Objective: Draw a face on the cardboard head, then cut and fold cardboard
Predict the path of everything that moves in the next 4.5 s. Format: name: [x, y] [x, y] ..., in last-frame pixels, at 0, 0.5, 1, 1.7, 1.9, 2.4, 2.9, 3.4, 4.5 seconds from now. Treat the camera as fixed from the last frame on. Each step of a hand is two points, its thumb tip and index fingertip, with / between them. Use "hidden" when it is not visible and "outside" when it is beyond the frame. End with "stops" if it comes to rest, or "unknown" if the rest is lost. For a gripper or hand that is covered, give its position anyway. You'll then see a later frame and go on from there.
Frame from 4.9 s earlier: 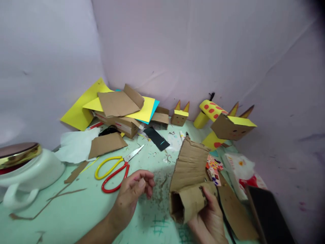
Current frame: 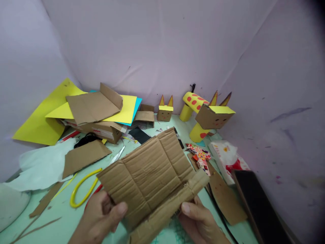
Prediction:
creased brown cardboard sheet: [151, 182] [149, 180] [156, 187] [169, 190] [171, 187] [174, 180] [169, 181] [173, 178] [165, 172]
left hand: [128, 196]/[118, 205] [135, 192]/[116, 229] [143, 207]/[140, 213] [147, 242]/[147, 226] outside/[148, 214] [141, 217]/[152, 210] [145, 221]/[154, 229] [143, 214]/[142, 236] [132, 189]/[123, 211]
right hand: [185, 206]/[174, 176] [178, 187]/[170, 175] [171, 187]/[170, 176] [184, 178]/[179, 173] [188, 176]/[180, 172] [191, 173]/[183, 169] [186, 178]/[179, 171] [188, 176]/[182, 171] [179, 186]/[179, 176]

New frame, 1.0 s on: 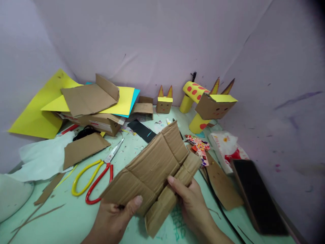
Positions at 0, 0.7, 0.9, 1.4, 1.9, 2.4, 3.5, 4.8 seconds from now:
creased brown cardboard sheet: [154, 176] [167, 179] [169, 176] [172, 170] [167, 171] [171, 168] [162, 162] [161, 184]
left hand: [140, 195]/[139, 200] [146, 225]/[146, 211] [146, 229]/[147, 201] [140, 204]/[149, 197] [142, 207]/[151, 214] [140, 201]/[140, 220] [129, 178]/[122, 199] unknown
right hand: [169, 175]/[169, 166] [182, 167]/[177, 163] [185, 166]/[178, 162] [189, 163]/[181, 159] [184, 167]/[177, 161] [186, 165]/[181, 161] [176, 175]/[177, 165] [182, 167]/[174, 161]

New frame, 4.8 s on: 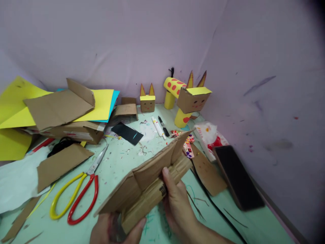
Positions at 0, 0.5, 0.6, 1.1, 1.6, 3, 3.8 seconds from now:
creased brown cardboard sheet: [147, 186] [127, 160] [127, 160] [145, 177] [150, 178] [150, 175] [150, 173]
right hand: [165, 166]/[160, 160] [171, 164]/[170, 148] [168, 175]/[165, 154] [181, 196]/[179, 177] [185, 198]/[180, 185] [182, 191]/[176, 181] [178, 181]/[173, 174]

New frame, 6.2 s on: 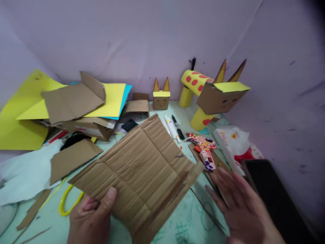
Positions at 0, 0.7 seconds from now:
left hand: [114, 186]/[119, 194] [107, 198]/[104, 191]
right hand: [215, 224]/[223, 177] [175, 207]/[165, 171]

